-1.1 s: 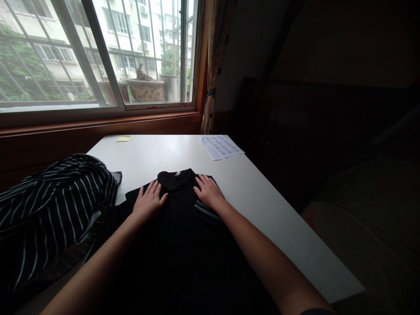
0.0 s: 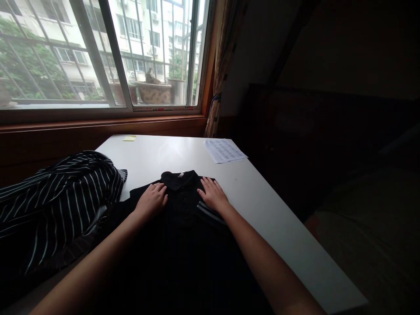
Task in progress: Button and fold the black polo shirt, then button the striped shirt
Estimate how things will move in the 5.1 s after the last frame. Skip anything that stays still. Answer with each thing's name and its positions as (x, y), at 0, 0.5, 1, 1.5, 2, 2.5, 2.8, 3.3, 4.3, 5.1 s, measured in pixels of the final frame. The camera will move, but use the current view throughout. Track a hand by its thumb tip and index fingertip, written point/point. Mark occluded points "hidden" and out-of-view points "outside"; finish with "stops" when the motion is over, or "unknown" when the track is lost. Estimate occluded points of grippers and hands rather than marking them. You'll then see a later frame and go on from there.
right hand: (199, 190)/(202, 180) (196, 191)/(198, 180) (200, 198)/(202, 184) (209, 215)/(208, 198) (222, 241)/(217, 216) (250, 230)/(246, 220) (246, 225)/(241, 220) (250, 223)/(244, 222) (234, 243)/(229, 218) (240, 247)/(232, 227)

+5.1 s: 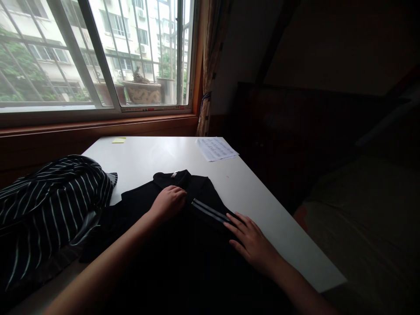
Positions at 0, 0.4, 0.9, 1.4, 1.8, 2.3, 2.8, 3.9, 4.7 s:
left hand: (185, 197)/(188, 195) (117, 202)/(118, 192) (114, 207)/(114, 199) (108, 198)/(108, 191) (101, 196)/(97, 190) (113, 200)/(99, 186) (154, 243)/(169, 229) (119, 246)/(124, 243) (116, 250)/(135, 241)
right hand: (232, 241)/(224, 223) (199, 214)/(191, 205) (192, 189)/(190, 182) (209, 186)/(209, 179) (210, 187)/(207, 180) (143, 232)/(138, 222) (158, 189)/(153, 194) (143, 259)/(147, 238) (156, 203)/(154, 202)

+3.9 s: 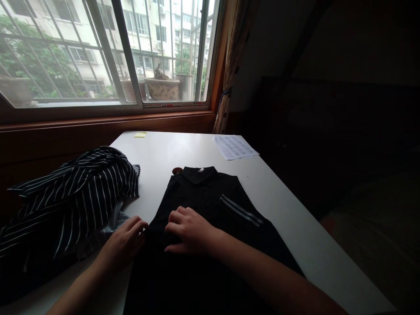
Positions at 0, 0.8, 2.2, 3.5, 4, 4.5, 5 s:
left hand: (144, 233)/(149, 231) (143, 237)/(159, 230) (161, 225)/(173, 211) (170, 179)/(170, 176) (168, 177)/(170, 177) (188, 194)/(190, 183) (193, 190)/(196, 182)
right hand: (167, 248)/(170, 229) (178, 197)/(176, 195) (180, 187)/(177, 183) (159, 244)/(162, 244) (158, 251)/(162, 243) (215, 199)/(212, 188) (226, 199)/(225, 188)

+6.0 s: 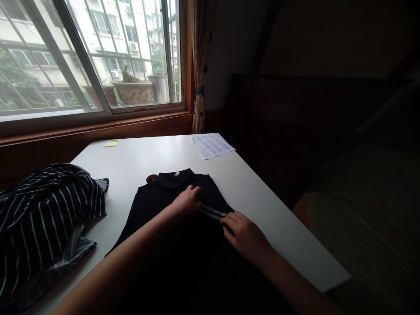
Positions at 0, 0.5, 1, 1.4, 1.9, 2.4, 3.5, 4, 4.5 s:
left hand: (200, 202)/(204, 192) (214, 194)/(219, 184) (210, 180)/(212, 168) (214, 175)/(213, 169) (219, 185)/(224, 183) (220, 195)/(222, 182) (216, 192)/(218, 181) (175, 200)/(180, 198) (162, 193)/(164, 184)
right hand: (227, 226)/(221, 226) (240, 220)/(231, 216) (243, 218)/(235, 214) (247, 219)/(241, 219) (246, 220)/(238, 214) (233, 235)/(226, 215) (236, 238)/(228, 219) stops

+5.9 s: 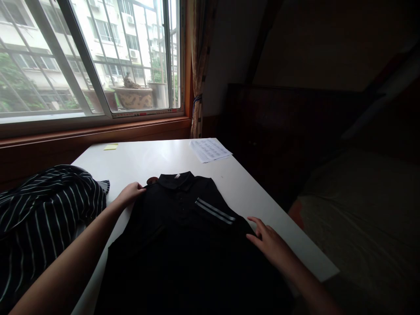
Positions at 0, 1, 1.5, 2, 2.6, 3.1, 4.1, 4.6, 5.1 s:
black polo shirt: (185, 249) (199, 239) (199, 240) (203, 235) (204, 238) (202, 232) (199, 228) (200, 232) (201, 238)
left hand: (147, 190)/(142, 193) (115, 206)/(116, 200) (123, 222)/(125, 213) (120, 240)/(120, 236) (146, 185)/(141, 182) (130, 185)/(127, 186) unknown
right hand: (249, 233)/(247, 220) (225, 189)/(223, 183) (264, 218)/(258, 207) (251, 190)/(248, 183) (269, 199)/(272, 199) (260, 186)/(260, 187) (262, 216)/(260, 208) (272, 228)/(275, 218) (275, 211)/(274, 202)

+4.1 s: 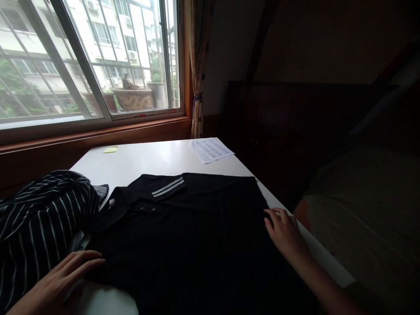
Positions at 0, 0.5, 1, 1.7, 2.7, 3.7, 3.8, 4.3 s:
black polo shirt: (202, 233) (203, 236) (204, 244) (203, 241) (195, 237) stops
right hand: (268, 220)/(265, 211) (279, 233)/(282, 222) (282, 214)/(280, 204) (189, 195)/(191, 185) (230, 175)/(233, 169) (234, 184)/(238, 176) (238, 181)/(242, 174) (230, 176)/(230, 172)

